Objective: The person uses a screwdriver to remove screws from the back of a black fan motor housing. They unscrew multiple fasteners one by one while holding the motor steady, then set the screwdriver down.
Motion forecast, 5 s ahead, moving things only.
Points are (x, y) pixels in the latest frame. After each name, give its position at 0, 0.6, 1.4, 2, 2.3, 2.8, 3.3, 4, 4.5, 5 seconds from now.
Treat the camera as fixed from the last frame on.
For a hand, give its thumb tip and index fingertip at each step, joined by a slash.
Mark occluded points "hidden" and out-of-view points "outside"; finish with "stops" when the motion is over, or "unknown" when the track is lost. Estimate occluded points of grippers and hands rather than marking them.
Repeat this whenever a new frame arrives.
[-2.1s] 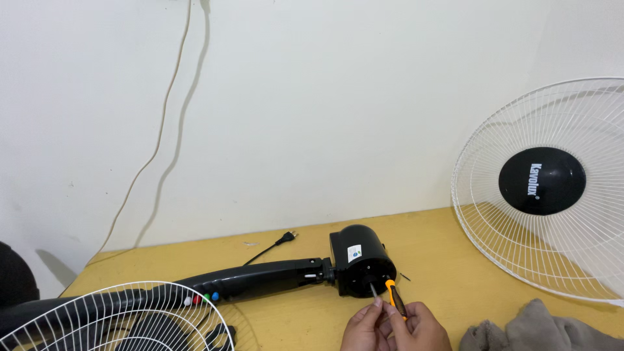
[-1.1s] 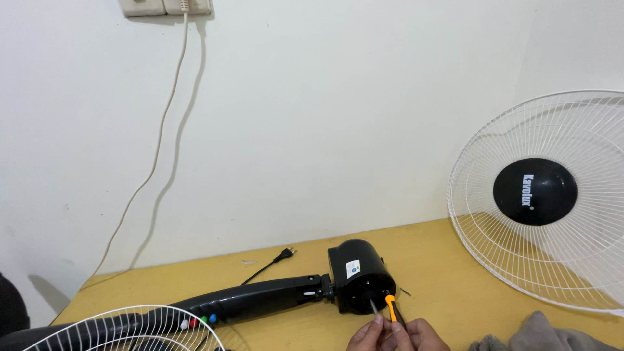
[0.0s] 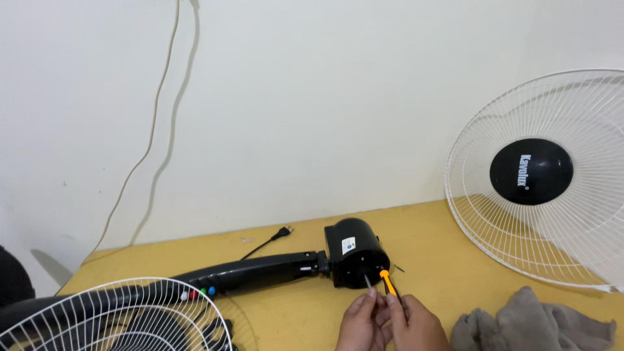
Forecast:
orange and black screwdriver: (389, 286) (389, 275) (382, 269) stops
left hand: (370, 291)/(381, 301) (373, 277)/(385, 285) (365, 272)/(377, 281) (363, 271)/(375, 278) (365, 270)/(373, 284) (363, 270)/(371, 284) (363, 269)/(373, 282) (364, 269)/(372, 283) (364, 269)/(374, 283) (364, 270)/(376, 279)
right hand: (391, 299)/(394, 307) (385, 286)/(393, 292) (379, 281)/(382, 287) (374, 283)/(392, 283) (382, 276)/(387, 288) (383, 277)/(380, 288) (381, 278)/(378, 293) (382, 278)/(381, 297) (385, 272)/(373, 287) (387, 267)/(377, 280)

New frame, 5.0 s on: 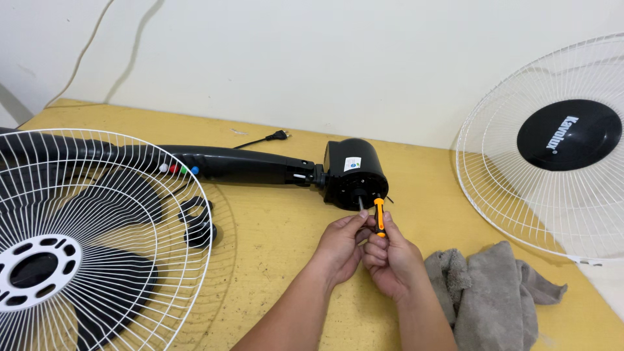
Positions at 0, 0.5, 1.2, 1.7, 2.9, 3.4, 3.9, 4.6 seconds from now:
right hand: (388, 214)/(374, 225) (373, 229)/(382, 233) (383, 221)/(370, 228) (383, 220)/(372, 235) (377, 223)/(371, 235) (373, 224)/(378, 234) (380, 219)/(367, 238) (377, 227)/(379, 242)

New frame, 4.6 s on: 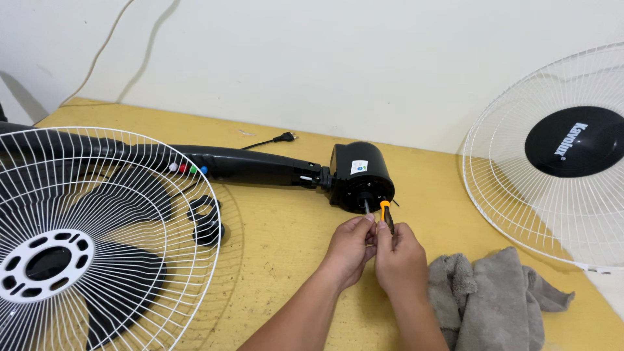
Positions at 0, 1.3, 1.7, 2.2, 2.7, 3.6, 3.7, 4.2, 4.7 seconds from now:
orange and black screwdriver: (387, 214) (388, 213) (388, 221) (388, 212) (391, 219) (386, 225) (386, 222) (392, 223) (386, 240)
right hand: (383, 229)/(385, 243) (387, 212)/(393, 225) (395, 213)/(386, 227) (390, 207)/(389, 224) (383, 223)/(398, 232) (380, 233)/(386, 255) (386, 226)/(378, 246) (387, 230)/(385, 248) (396, 252)/(379, 272)

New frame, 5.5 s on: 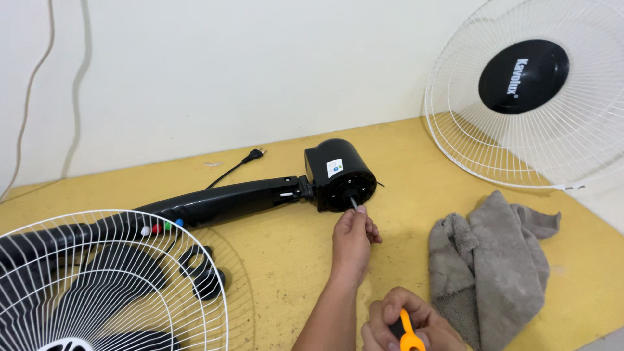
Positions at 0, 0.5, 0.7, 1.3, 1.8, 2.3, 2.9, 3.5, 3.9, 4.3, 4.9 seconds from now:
orange and black screwdriver: (408, 333) (403, 342) (402, 344) (407, 347) (463, 191) (456, 172) (437, 182) (421, 199) (416, 201) (415, 200) (410, 204)
small metal screwdriver bit: (380, 184) (380, 184) (380, 184) (380, 184) (380, 184) (390, 184) (402, 184) (400, 212) (396, 210) (394, 209) (384, 212)
left hand: (360, 206)/(367, 225) (360, 207)/(367, 223) (361, 208)/(367, 223) (360, 207)/(367, 225) (393, 227)/(386, 240) (395, 194)/(386, 185) (410, 186)/(405, 179) (399, 219)/(397, 204) (399, 213)/(391, 202) (394, 211)/(388, 208) (387, 216)/(382, 205)
right hand: (413, 338)/(391, 315) outside/(389, 329) outside/(388, 333) outside/(391, 346) (480, 198)/(466, 186) (464, 170)/(463, 176) (448, 175)/(439, 177) (430, 193)/(421, 188) (426, 197)/(417, 190) (424, 202)/(418, 191) (417, 202)/(408, 199)

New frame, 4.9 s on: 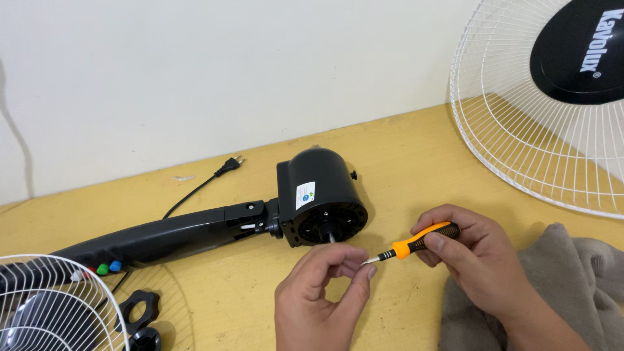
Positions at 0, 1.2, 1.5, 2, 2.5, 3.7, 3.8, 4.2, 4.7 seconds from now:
orange and black screwdriver: (419, 241) (428, 261) (436, 267) (449, 269) (440, 270) (434, 266) (424, 263) (370, 294) (362, 297)
small metal screwdriver bit: (370, 261) (408, 297) (422, 308) (445, 322) (416, 305) (406, 296) (386, 289) hidden hidden
left hand: (370, 271)/(362, 255) (412, 302)/(404, 287) (427, 311)/(418, 302) (452, 326)/(442, 313) (418, 307)/(413, 292) (405, 303)/(403, 288) (387, 297)/(383, 283) (324, 311)/(325, 302) (315, 312)/(318, 306)
right hand: (430, 240)/(417, 233) (449, 250)/(421, 244) (456, 252)/(425, 254) (466, 246)/(433, 258) (460, 237)/(431, 264) (452, 231)/(427, 264) (440, 230)/(422, 265) (381, 287)/(392, 308) (367, 314)/(368, 293)

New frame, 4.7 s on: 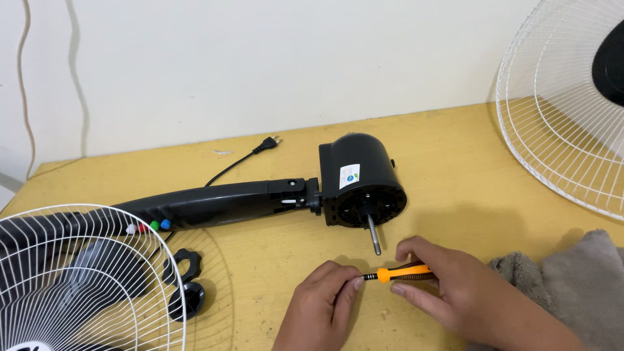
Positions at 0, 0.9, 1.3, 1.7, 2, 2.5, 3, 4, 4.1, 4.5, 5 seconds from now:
orange and black screwdriver: (400, 273) (403, 262) (403, 257) (406, 249) (396, 251) (394, 234) (396, 232) (397, 231) (396, 231) (399, 230) (393, 242)
small metal screwdriver bit: hidden (388, 237) (385, 213) (389, 209) (387, 209) (390, 210) (392, 212) (393, 210) stops
left hand: (358, 282)/(359, 277) (360, 281)/(353, 253) (360, 149)/(350, 134) (365, 149)/(358, 132) (364, 151)/(358, 132) (388, 159)/(364, 130) (391, 162)/(367, 129) (392, 161)/(369, 131) stops
right hand: (405, 288)/(405, 271) (397, 270)/(393, 265) (399, 244)/(392, 253) (401, 238)/(393, 249) (395, 234)/(383, 246) (391, 232)/(386, 245) (393, 228)/(389, 250) (389, 222)/(393, 238) (392, 223)/(394, 238) (393, 223)/(401, 241) (401, 231)/(388, 244)

